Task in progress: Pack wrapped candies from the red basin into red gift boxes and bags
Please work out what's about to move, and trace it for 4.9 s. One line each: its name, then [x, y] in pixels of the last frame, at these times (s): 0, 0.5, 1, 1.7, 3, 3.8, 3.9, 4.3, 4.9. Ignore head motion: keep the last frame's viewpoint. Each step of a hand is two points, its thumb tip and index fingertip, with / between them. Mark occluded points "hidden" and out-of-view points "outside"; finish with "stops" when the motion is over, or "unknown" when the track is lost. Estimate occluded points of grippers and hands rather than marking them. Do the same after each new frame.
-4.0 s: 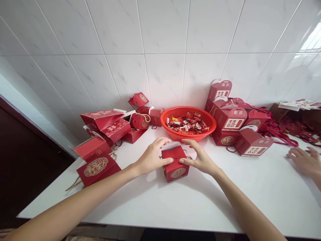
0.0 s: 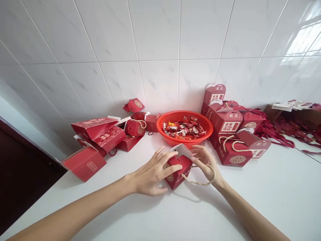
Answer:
red gift box with gold emblem and rope handles: [177, 169] [171, 162] [171, 167] [176, 171] [183, 164] stops
orange-red candy packet: hidden hidden hidden hidden hidden [189, 126] [186, 123] [184, 122] [181, 121]
left hand: [168, 184]/[181, 168] [172, 172]/[175, 154] [169, 160]/[167, 172] [168, 180]/[171, 149] [180, 144]/[184, 136] [187, 134]/[190, 124] [187, 132]/[188, 122] [188, 125]/[186, 121] [185, 127]/[183, 118]
right hand: [192, 156]/[191, 148] [195, 169]/[185, 153] [174, 166]/[168, 157] [185, 163]/[193, 167] [208, 143]/[205, 147] [205, 145]/[203, 151] [205, 145]/[203, 152] [204, 146]/[202, 151] [204, 140]/[201, 138]

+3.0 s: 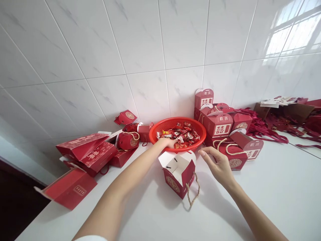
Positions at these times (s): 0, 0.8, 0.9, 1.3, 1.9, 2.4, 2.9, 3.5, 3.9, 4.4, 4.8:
orange-red candy packet: hidden [183, 133] [180, 130] [177, 130] [175, 129] [176, 128] [181, 124] [185, 133] [180, 142] stops
bunch of red and white wrapped candies: hidden hidden hidden hidden hidden hidden hidden [173, 125] [185, 129] [188, 128] [189, 128]
left hand: [175, 153]/[180, 144] [181, 143]/[184, 131] [180, 140]/[181, 129] [180, 134]/[178, 129] [178, 136]/[175, 126] [177, 137]/[174, 122] [179, 136]/[178, 126] [170, 128]/[170, 124] [172, 131]/[173, 127] [171, 140]/[170, 137] [170, 147]/[170, 143]
right hand: [200, 152]/[199, 155] [198, 154]/[197, 160] [198, 154]/[197, 160] [197, 155]/[197, 160] [196, 148]/[194, 146] [174, 130]/[177, 130] [181, 125]/[183, 126] [184, 125]/[186, 123] [181, 125]/[184, 129] [185, 122]/[188, 126] [186, 123]/[188, 126]

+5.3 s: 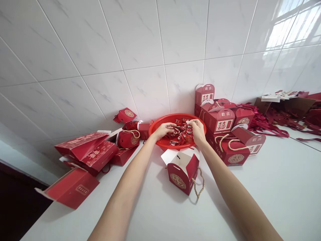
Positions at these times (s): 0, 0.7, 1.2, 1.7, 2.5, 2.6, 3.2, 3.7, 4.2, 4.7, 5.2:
bunch of red and white wrapped candies: [190, 125] [190, 125] [190, 125] [190, 125] [190, 124] [190, 125] [187, 124] [181, 127] [180, 128] [184, 126] [184, 126]
left hand: [175, 132]/[177, 127] [172, 148]/[176, 148] [176, 148]/[172, 149] [174, 148]/[174, 151] [176, 146]/[179, 147] [178, 142]/[180, 142] [179, 133]/[180, 128] [180, 131]/[180, 128] [180, 133]/[180, 132] [165, 132]/[167, 131] [164, 133]/[166, 133]
right hand: [188, 122]/[190, 122] [189, 122]/[191, 122] [189, 122]/[191, 122] [189, 122]/[190, 123] [188, 122]/[190, 123] [188, 122]/[190, 122] [185, 120]/[187, 122] [180, 125]/[182, 127] [180, 127]/[181, 128] stops

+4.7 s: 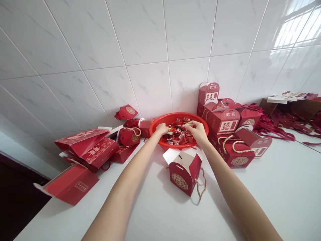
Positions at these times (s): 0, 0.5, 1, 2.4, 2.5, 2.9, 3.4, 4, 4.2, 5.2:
left hand: [167, 130]/[168, 130] [165, 132]/[167, 131] [167, 142]/[170, 136] [165, 127]/[168, 127] unknown

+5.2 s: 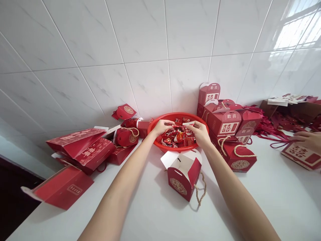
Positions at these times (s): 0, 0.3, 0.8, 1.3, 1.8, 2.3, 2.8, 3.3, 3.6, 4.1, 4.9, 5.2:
left hand: [174, 128]/[174, 125] [173, 128]/[172, 124] [172, 145]/[175, 140] [179, 127]/[177, 123] [184, 125]/[183, 121] [177, 126]/[178, 128] [175, 140]/[178, 139] [182, 147]/[186, 143] [182, 148]/[184, 141] [176, 126]/[171, 121] [177, 152]/[180, 154] [177, 151]/[177, 150]
right hand: [184, 124]/[186, 125] [186, 121]/[189, 123] [187, 125]/[190, 123] [186, 124]/[187, 122] [185, 124]/[186, 122] [187, 123]/[187, 121] stops

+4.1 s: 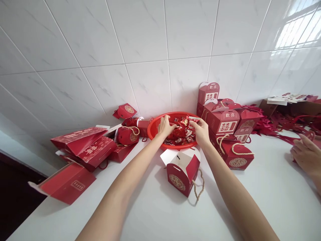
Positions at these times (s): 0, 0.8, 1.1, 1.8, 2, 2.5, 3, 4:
red gift box with gold emblem and rope handles: [183, 173] [183, 173] [183, 173] [183, 173] [183, 173] [183, 173] [183, 173] [181, 191]
left hand: [175, 125]/[171, 119] [176, 150]/[180, 151] [176, 149]/[176, 148] [179, 128]/[177, 130] [178, 123]/[176, 126] [177, 113]/[176, 122] [177, 148]/[173, 148] [174, 181]/[177, 169]
right hand: [190, 120]/[191, 119] [187, 120]/[188, 120] [187, 120]/[189, 120] [188, 121]/[189, 121] [187, 121]/[189, 120] [185, 126]/[184, 124] [187, 150]/[186, 148] [188, 176]/[183, 177]

